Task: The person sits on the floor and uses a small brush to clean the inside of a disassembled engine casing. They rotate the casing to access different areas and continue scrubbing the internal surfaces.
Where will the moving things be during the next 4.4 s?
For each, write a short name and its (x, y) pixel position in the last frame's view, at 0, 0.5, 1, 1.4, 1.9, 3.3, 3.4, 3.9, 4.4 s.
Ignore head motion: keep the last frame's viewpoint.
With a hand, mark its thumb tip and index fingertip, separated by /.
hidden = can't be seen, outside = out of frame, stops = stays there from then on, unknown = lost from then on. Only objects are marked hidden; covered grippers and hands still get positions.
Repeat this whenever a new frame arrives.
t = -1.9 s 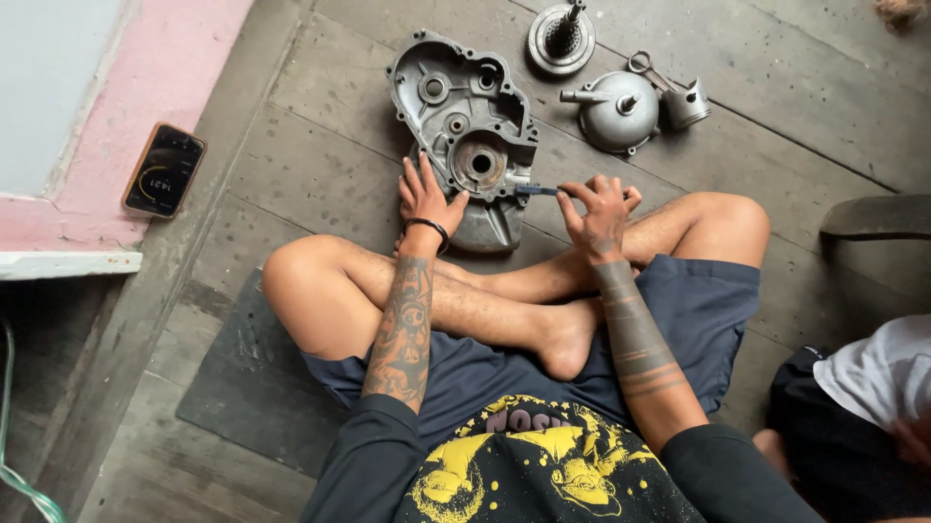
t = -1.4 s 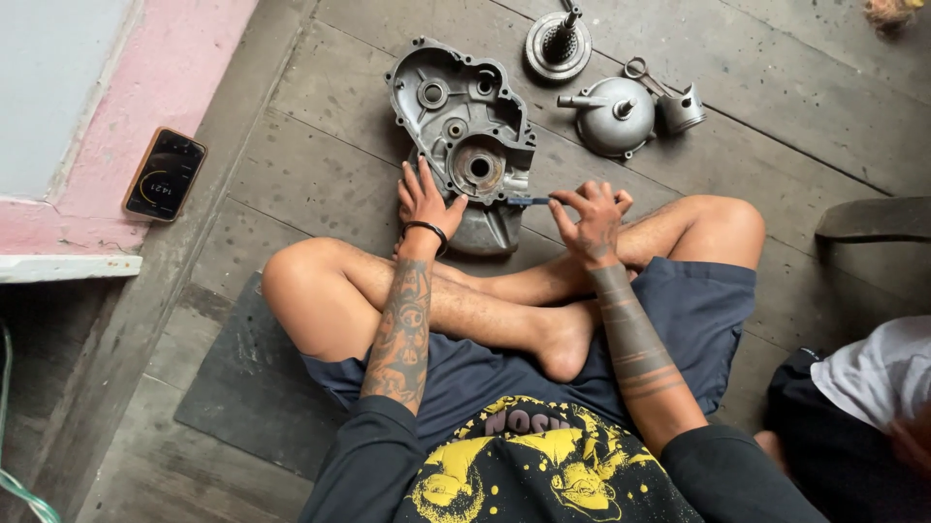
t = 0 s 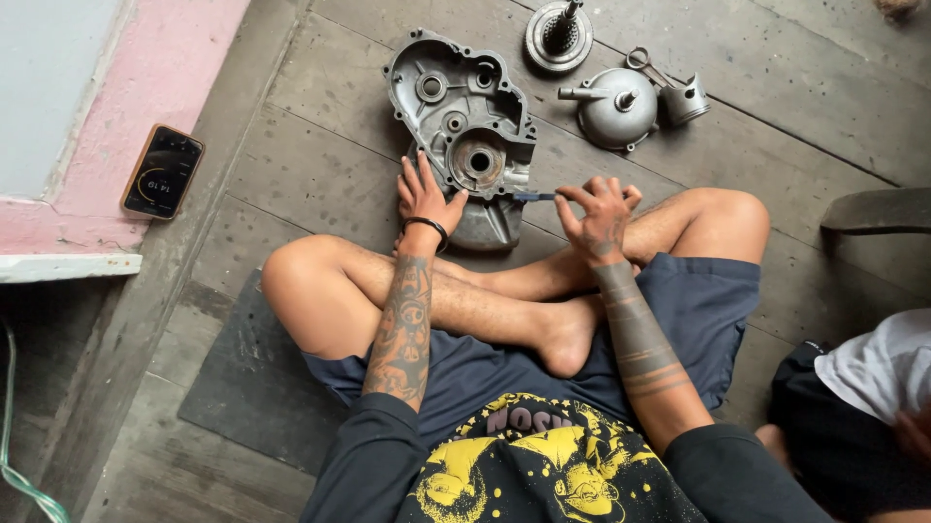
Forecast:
left hand: (465, 195)/(419, 154) (465, 195)/(420, 154) (466, 195)/(420, 154) (465, 196)/(420, 154) (470, 199)/(458, 173) (480, 180)/(477, 139) (481, 180)/(481, 140) (488, 193)/(498, 158) (475, 199)/(482, 175)

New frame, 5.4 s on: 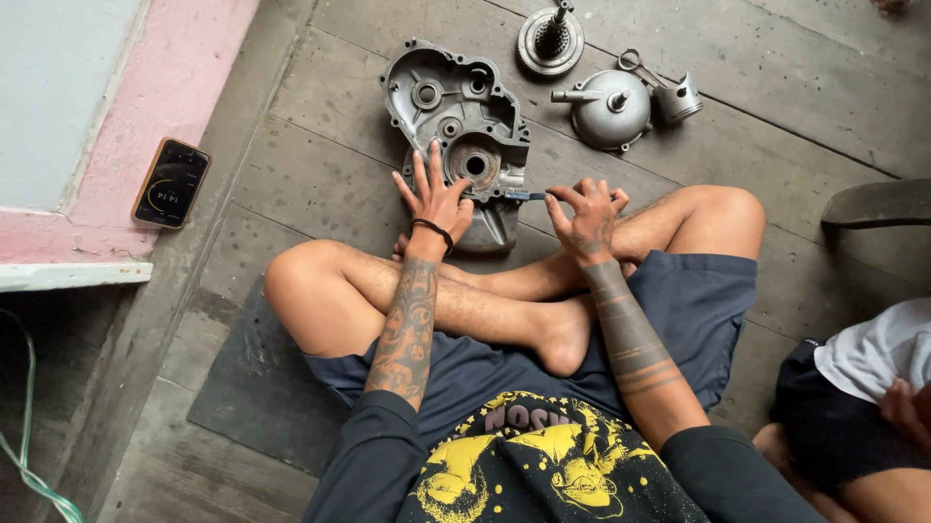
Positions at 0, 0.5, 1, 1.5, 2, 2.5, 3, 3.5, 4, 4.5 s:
left hand: (464, 205)/(467, 185) (465, 201)/(470, 186) (464, 201)/(470, 184) (464, 202)/(468, 185) (463, 202)/(468, 185) (464, 203)/(467, 184) (464, 202)/(467, 182) (463, 202)/(466, 180) (474, 188)/(459, 141) (471, 187)/(463, 153)

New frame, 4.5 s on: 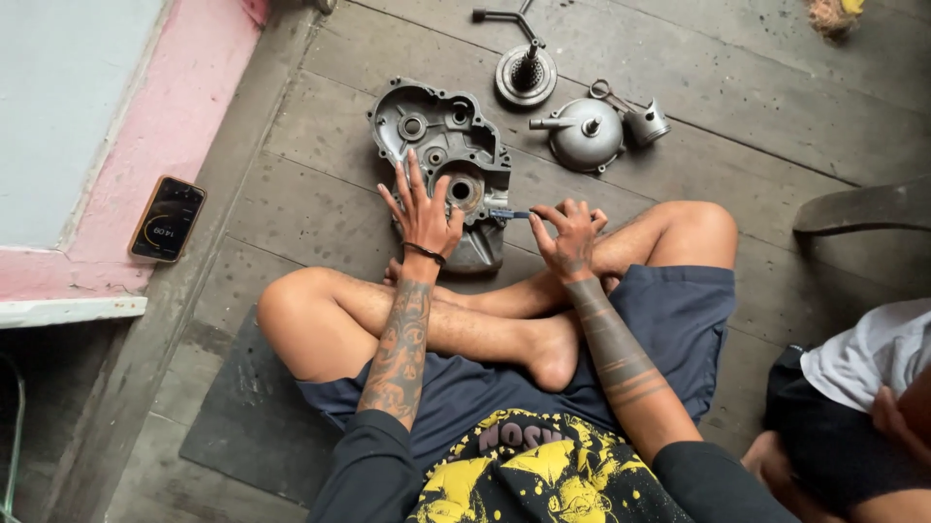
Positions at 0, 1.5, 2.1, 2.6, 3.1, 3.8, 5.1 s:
left hand: (455, 210)/(447, 178) (454, 222)/(451, 201) (470, 222)/(480, 191) (447, 212)/(449, 182) (443, 218)/(446, 197) (448, 224)/(450, 204) (435, 219)/(404, 196)

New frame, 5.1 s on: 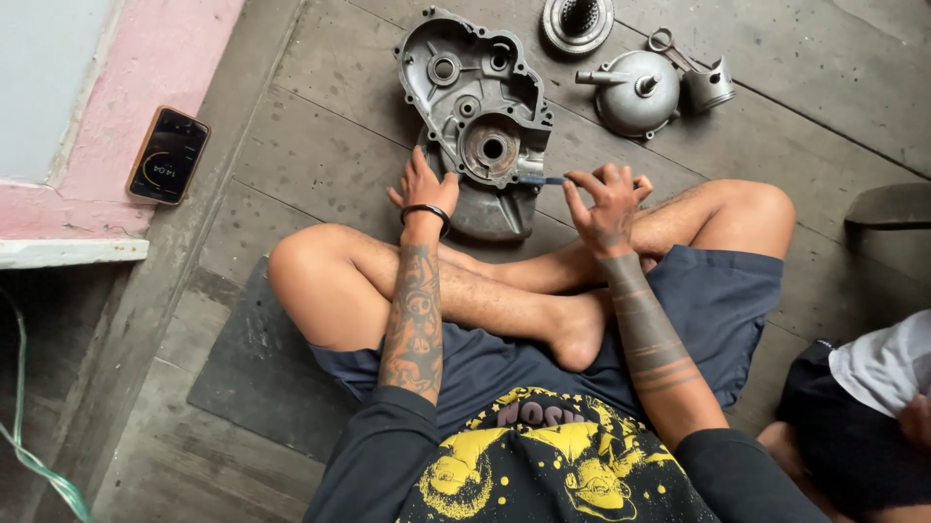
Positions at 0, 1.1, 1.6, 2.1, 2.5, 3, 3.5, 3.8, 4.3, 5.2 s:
grey metal engine casing: (479, 122) (485, 103) (490, 108) (480, 114) (466, 122) (468, 122) (455, 122) (452, 127) (451, 128) (463, 123)
small blue-handled brush: (550, 180) (540, 150) (521, 118) (578, 144) (534, 174) (546, 178) (554, 178) (554, 177) (555, 177) (541, 177)
left hand: (451, 177)/(418, 148) (448, 146)/(423, 116) (453, 144)/(432, 124) (443, 149)/(417, 131) (463, 182)/(446, 166) (461, 142)/(406, 138) (440, 146)/(401, 113) (434, 153)/(396, 112) (432, 147)/(395, 107) (453, 139)/(405, 136)
right hand: (562, 180)/(567, 178) (552, 149)/(551, 134) (533, 116)/(534, 108) (590, 147)/(594, 146) (545, 174)/(551, 174) (563, 183)/(564, 183) (574, 188)/(571, 185) (575, 187)/(573, 184) (574, 186)/(572, 185) (556, 183)/(558, 183)

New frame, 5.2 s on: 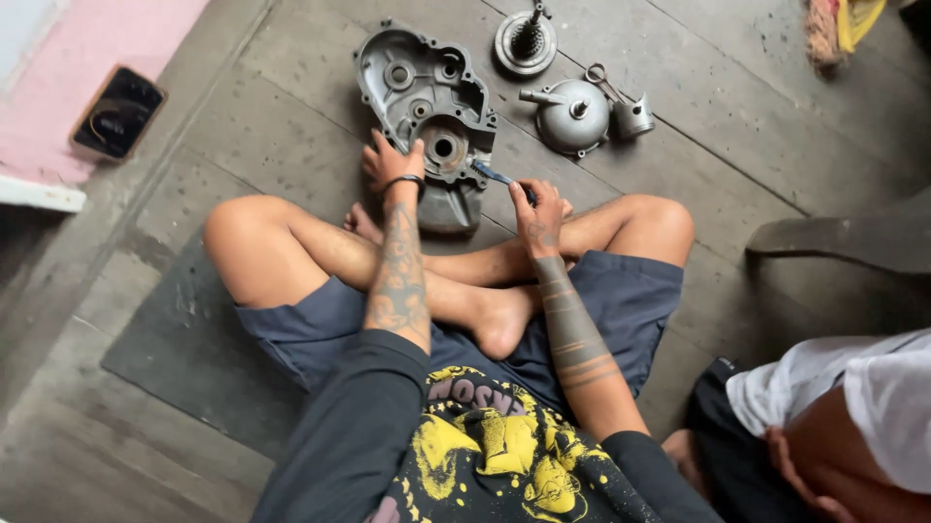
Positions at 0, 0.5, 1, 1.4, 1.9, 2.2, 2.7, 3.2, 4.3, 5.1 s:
grey metal engine casing: (431, 126) (432, 150) (428, 146) (431, 142) (436, 151) (436, 152) (426, 144) (441, 151) (439, 147) (437, 138)
small blue-handled brush: (498, 176) (485, 200) (457, 207) (493, 182) (472, 195) (486, 187) (494, 129) (549, 139) (508, 145) (509, 143)
left hand: (420, 139)/(373, 130) (364, 145)/(370, 107) (373, 146)/(368, 123) (378, 158)/(373, 146) (410, 201)/(399, 193) (418, 210)/(403, 199) (350, 131)/(322, 114) (363, 133)/(333, 122) (371, 160)/(352, 158) (397, 193)/(372, 191)
right hand: (510, 182)/(513, 184) (485, 213)/(501, 191) (460, 249)/(474, 200) (500, 213)/(511, 182) (478, 212)/(493, 190) (488, 202)/(501, 186) (503, 153)/(500, 146) (545, 160)/(548, 159) (502, 171)/(519, 146) (489, 176)/(515, 136)

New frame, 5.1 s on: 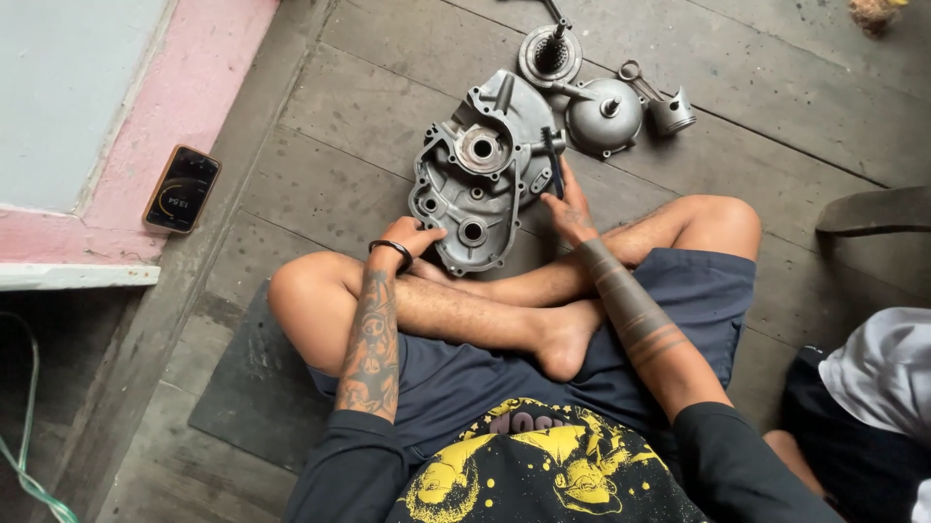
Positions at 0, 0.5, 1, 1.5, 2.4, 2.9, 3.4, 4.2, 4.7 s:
grey metal engine casing: (482, 171) (484, 172) (488, 187) (490, 181) (501, 184) (490, 185) (495, 184) (479, 189) (505, 189)
small blue-handled brush: (554, 163) (559, 180) (527, 216) (539, 176) (567, 207) (570, 187) (598, 162) (548, 211) (511, 190)
left hand: (451, 234)/(425, 233) (422, 203)/(401, 211) (429, 200)/(411, 177) (447, 228)/(434, 215) (434, 136)/(427, 129) (428, 165)/(408, 172) (426, 181)/(405, 188) (448, 235)/(441, 228) (429, 200)/(424, 193)
right hand: (539, 199)/(560, 154) (540, 200)/(562, 164) (520, 236)/(529, 203) (546, 203)/(543, 178) (575, 226)/(571, 196) (579, 196)/(569, 170) (598, 174)/(605, 151) (561, 224)/(569, 210) (533, 198)/(534, 191)

